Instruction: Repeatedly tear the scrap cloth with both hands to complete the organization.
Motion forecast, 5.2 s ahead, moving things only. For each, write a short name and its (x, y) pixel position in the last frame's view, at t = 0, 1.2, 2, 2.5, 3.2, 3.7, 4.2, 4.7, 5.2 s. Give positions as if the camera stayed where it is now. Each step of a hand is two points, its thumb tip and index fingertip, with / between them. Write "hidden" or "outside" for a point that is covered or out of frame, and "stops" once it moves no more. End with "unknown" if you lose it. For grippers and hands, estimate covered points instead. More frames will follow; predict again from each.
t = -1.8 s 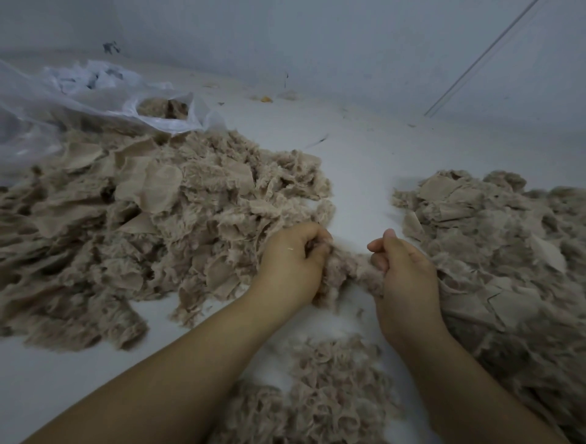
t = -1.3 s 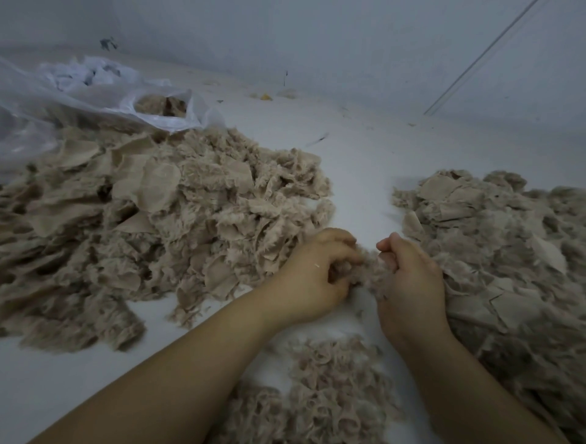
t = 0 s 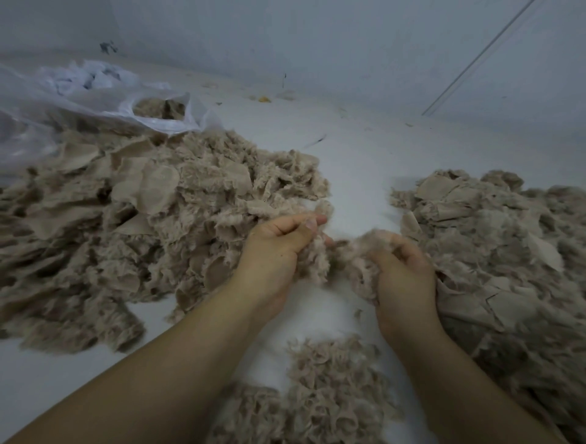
beige cloth scrap clump: (353, 261) (347, 284) (347, 284) (347, 284) (347, 284) (348, 282) (335, 299) stops
beige cloth scrap: hidden (336, 242) (346, 242) (351, 232) hidden hidden hidden hidden hidden
beige cloth scrap: hidden hidden hidden hidden hidden hidden (330, 246) (336, 236) (357, 235)
left hand: (312, 222)/(327, 218) (342, 230)/(328, 241) (353, 253)/(339, 272) (338, 323)/(343, 330) (270, 209)/(257, 202) (319, 249)/(325, 249) (321, 228)/(320, 238) (326, 225)/(325, 234) (345, 239)/(342, 239)
right hand: (378, 245)/(373, 238) (338, 243)/(346, 278) (356, 235)/(341, 254) (354, 238)/(346, 250) (364, 237)/(362, 267) (362, 240)/(371, 272) (329, 257)/(327, 252) (325, 258)/(321, 264) (355, 234)/(341, 275)

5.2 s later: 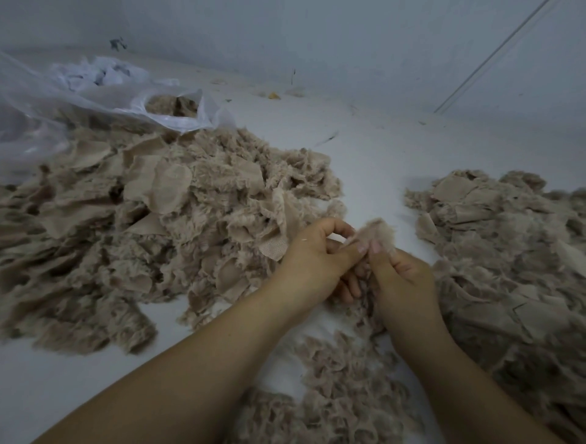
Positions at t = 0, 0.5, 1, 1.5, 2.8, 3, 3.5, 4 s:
beige cloth scrap: hidden hidden hidden (355, 281) (341, 259) (337, 254) (347, 245) (357, 253)
left hand: (362, 242)/(358, 242) (369, 242)/(354, 258) (273, 229)/(286, 218) (343, 256)/(350, 258) (342, 230)/(337, 257) (324, 227)/(328, 253) (359, 250)/(351, 262) (269, 227)/(270, 230)
right hand: (372, 237)/(357, 279) (374, 239)/(377, 282) (333, 272)/(336, 274) (354, 248)/(352, 258) (349, 250)/(348, 264) (352, 249)/(350, 261) (365, 242)/(357, 258) (357, 255)/(363, 228)

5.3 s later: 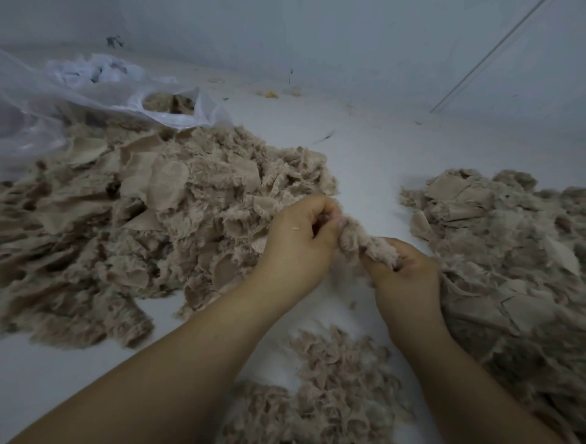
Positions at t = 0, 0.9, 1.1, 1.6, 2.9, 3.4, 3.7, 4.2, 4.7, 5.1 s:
beige cloth scrap: (364, 244) (355, 233) (363, 244) (364, 244) (391, 245) hidden hidden hidden hidden hidden
beige cloth scrap: hidden hidden hidden hidden hidden (359, 247) (336, 258) (354, 248) (338, 225) (346, 229)
left hand: (335, 217)/(334, 229) (330, 203)/(343, 233) (350, 235)/(340, 245) (346, 246)/(345, 219) (349, 316)/(329, 318) (363, 244)/(356, 234) (341, 223)/(341, 237) (368, 239)/(339, 240) (327, 208)/(313, 239) (337, 218)/(334, 232)
right hand: (363, 246)/(358, 250) (368, 238)/(361, 234) (366, 233)/(351, 239) (383, 230)/(372, 233) (394, 236)/(396, 240) (349, 245)/(337, 256) (343, 252)/(334, 262) (358, 239)/(342, 245) (366, 239)/(356, 244) (353, 239)/(342, 257)

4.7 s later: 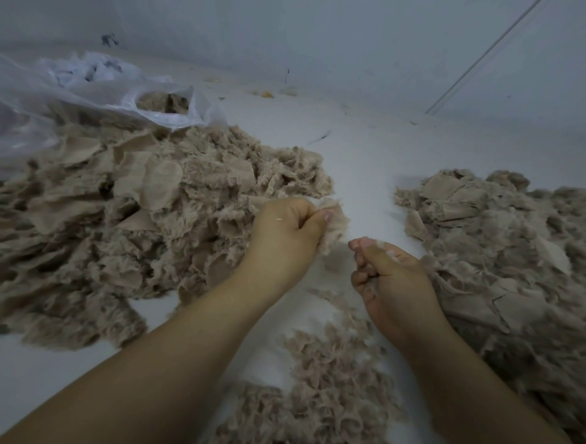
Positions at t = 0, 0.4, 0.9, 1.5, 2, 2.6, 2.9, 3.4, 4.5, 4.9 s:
beige cloth scrap: (332, 225) (340, 229) (347, 241) (366, 248) hidden hidden hidden hidden hidden hidden
beige cloth scrap: hidden hidden hidden hidden (358, 246) (348, 244) (350, 259) (348, 247) (354, 251) (346, 254)
left hand: (322, 209)/(307, 239) (332, 218)/(328, 232) (336, 225)/(331, 244) (252, 223)/(259, 223) (343, 246)/(342, 255) (333, 247)/(350, 240) (319, 255)/(341, 251) (354, 244)/(340, 250) (344, 247)/(336, 258) (344, 255)/(332, 263)
right hand: (360, 239)/(350, 244) (347, 239)/(337, 257) (348, 238)/(344, 262) (348, 259)/(338, 237) (344, 262)/(324, 243) (345, 253)/(340, 245) (359, 253)/(354, 252) (353, 237)/(338, 248) (377, 229)/(346, 242) (349, 251)/(341, 234)

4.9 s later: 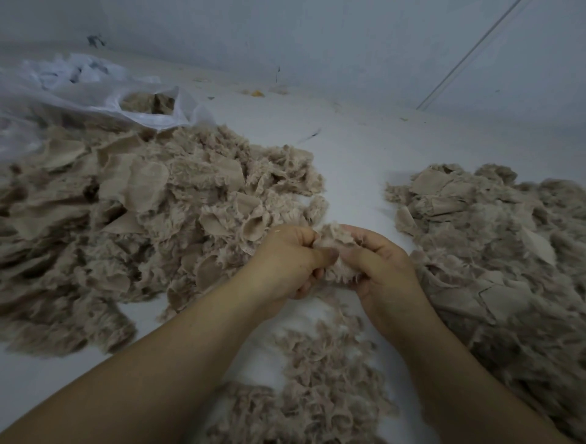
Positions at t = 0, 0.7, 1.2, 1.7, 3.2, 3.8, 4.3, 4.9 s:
beige cloth scrap: (336, 252) (349, 260) (363, 240) (349, 246) hidden hidden hidden hidden
left hand: (334, 253)/(321, 261) (337, 261)/(322, 269) (350, 292)/(353, 302) (351, 251)/(339, 227) (352, 294)/(350, 296) (313, 323)/(318, 318) (267, 269)/(278, 257) (361, 280)/(387, 243)
right hand: (338, 248)/(331, 232) (367, 225)/(345, 242) (370, 229)/(356, 234) (357, 229)/(344, 248) (453, 257)/(410, 252) (375, 258)/(364, 254) (360, 279)/(346, 270) (359, 267)/(368, 267)

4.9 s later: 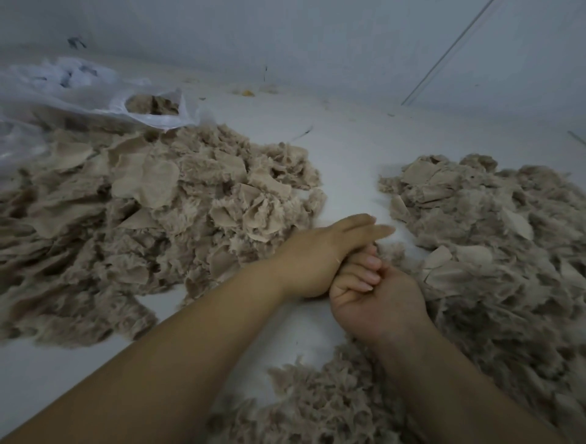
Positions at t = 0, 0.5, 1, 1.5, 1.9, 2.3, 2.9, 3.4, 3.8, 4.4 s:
beige cloth scrap: hidden (331, 275) (322, 261) (326, 251) (317, 256) (310, 241) (330, 257) (330, 258) (334, 258) hidden
left hand: (364, 262)/(386, 227) (325, 256)/(327, 264) (311, 244)/(312, 251) (310, 237)/(314, 244) (314, 242)/(316, 223) (321, 252)/(314, 210) (315, 239)/(311, 236) (297, 235)/(299, 229) (341, 270)/(318, 292) (257, 244)/(260, 234)
right hand: (361, 251)/(371, 249) (370, 250)/(365, 242) (381, 242)/(348, 230) (343, 229)/(319, 238) (322, 255)/(311, 240) (323, 248)/(310, 240) (327, 243)/(307, 246) (332, 242)/(318, 245) (332, 241)/(329, 259) (358, 232)/(347, 240)

